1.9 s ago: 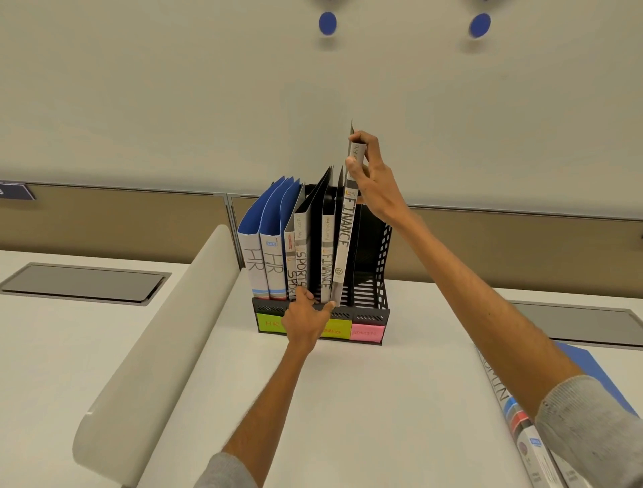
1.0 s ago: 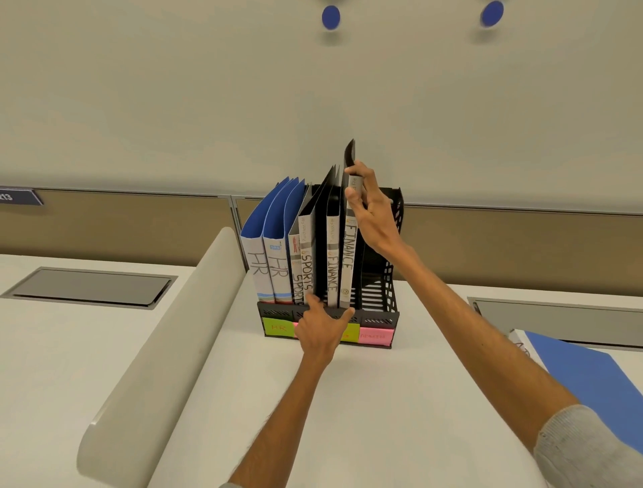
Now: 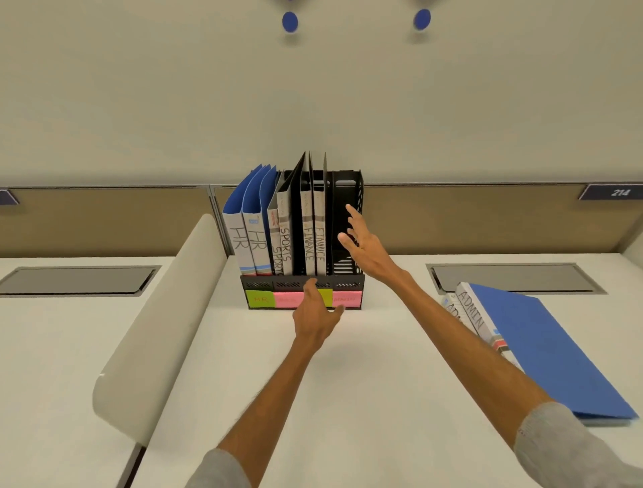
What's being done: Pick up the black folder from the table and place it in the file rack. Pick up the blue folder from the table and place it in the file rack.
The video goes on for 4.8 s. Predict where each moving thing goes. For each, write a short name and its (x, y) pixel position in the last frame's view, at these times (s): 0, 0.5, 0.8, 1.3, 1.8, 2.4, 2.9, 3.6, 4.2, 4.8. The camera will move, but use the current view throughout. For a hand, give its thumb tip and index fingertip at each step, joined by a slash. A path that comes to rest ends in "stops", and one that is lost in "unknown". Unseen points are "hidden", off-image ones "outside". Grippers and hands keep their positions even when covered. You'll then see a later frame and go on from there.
blue ADMIN folder: (537, 347) (537, 347) (538, 346) (521, 345) (514, 348) (464, 320) (398, 246) (356, 203) (347, 216) (342, 221)
left hand: (344, 306)/(312, 281) (398, 347)/(370, 321) (464, 355)/(427, 329) (522, 373)/(489, 369) (517, 382)/(490, 375) (483, 369)/(471, 361) (421, 310)/(398, 294) (377, 270)/(355, 261) (369, 265)/(344, 258) (351, 271)/(342, 258)
right hand: (339, 234)/(348, 206) (434, 298)/(438, 284) (502, 322)/(506, 308) (526, 357)/(528, 347) (517, 361)/(517, 349) (471, 326)/(474, 318) (411, 249)/(414, 240) (358, 124)/(383, 81) (340, 150)/(340, 153) (339, 146)/(332, 152)

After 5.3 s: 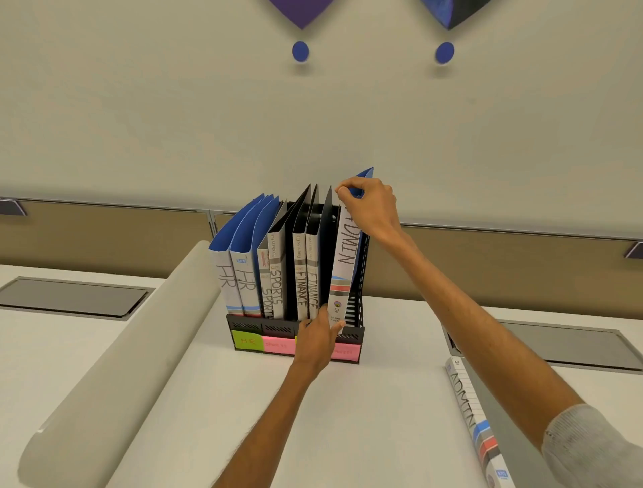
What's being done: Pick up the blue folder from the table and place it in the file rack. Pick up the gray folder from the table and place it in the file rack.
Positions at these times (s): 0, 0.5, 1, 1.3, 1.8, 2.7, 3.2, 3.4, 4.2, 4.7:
blue ADMIN folder: (347, 257) (345, 261) (352, 262) (346, 265) (342, 268) stops
left hand: (340, 320)/(332, 309) (346, 317)/(333, 314) (351, 320)/(325, 309) (350, 321)/(326, 313) (347, 324)/(331, 318) (347, 372)/(337, 347) (399, 399)/(391, 376) (434, 419)/(422, 395) outside/(488, 480) outside/(508, 477)
right hand: (342, 188)/(336, 192) (336, 212)/(333, 217) (346, 226)/(344, 218) (338, 229)/(335, 215) (329, 236)/(320, 226) (363, 267)/(368, 242) (433, 311)/(429, 295) (478, 335)/(470, 323) (564, 483)/(564, 458) (562, 481)/(562, 461)

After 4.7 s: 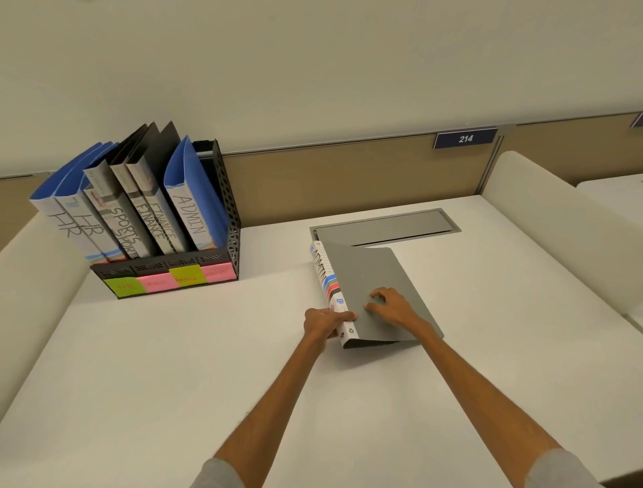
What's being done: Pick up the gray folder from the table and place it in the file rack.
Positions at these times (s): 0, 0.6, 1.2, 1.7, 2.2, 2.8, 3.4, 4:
gray ADMIN folder: (372, 294) (305, 219) (201, 144) (217, 189) (219, 191) (221, 189) (216, 183) (215, 182)
left hand: (356, 317)/(337, 316) (292, 253)/(276, 243) (204, 210)/(173, 205) (220, 234)/(191, 232) (217, 245)/(204, 240) (219, 247)/(190, 245) (221, 242)/(191, 238) (224, 239)/(190, 236)
right hand: (367, 305)/(373, 296) (301, 211)/(306, 213) (178, 132)/(178, 136) (182, 193)/(196, 166) (157, 115)/(164, 86) (164, 106)/(172, 110) (147, 115)/(158, 113) (151, 108)/(161, 114)

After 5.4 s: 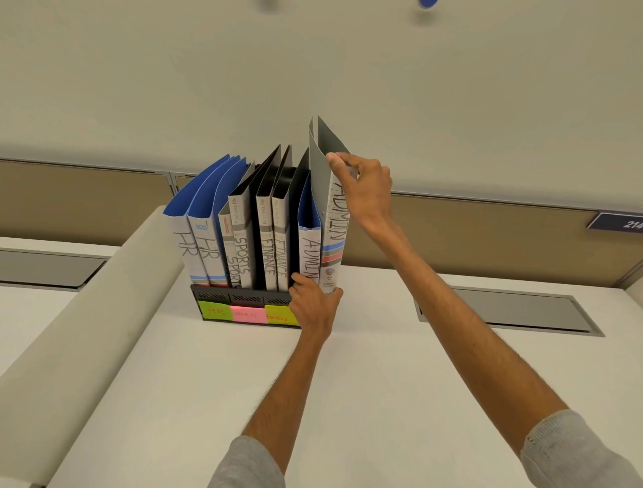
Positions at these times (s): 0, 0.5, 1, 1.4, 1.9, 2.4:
gray ADMIN folder: (333, 216) (331, 218) (330, 221) (329, 221) (323, 220) (327, 245)
right hand: (329, 156)/(331, 157) (330, 153)/(334, 157) (325, 164)/(335, 156) (311, 166)/(301, 169) (304, 156)/(289, 167) (315, 206)/(300, 203)

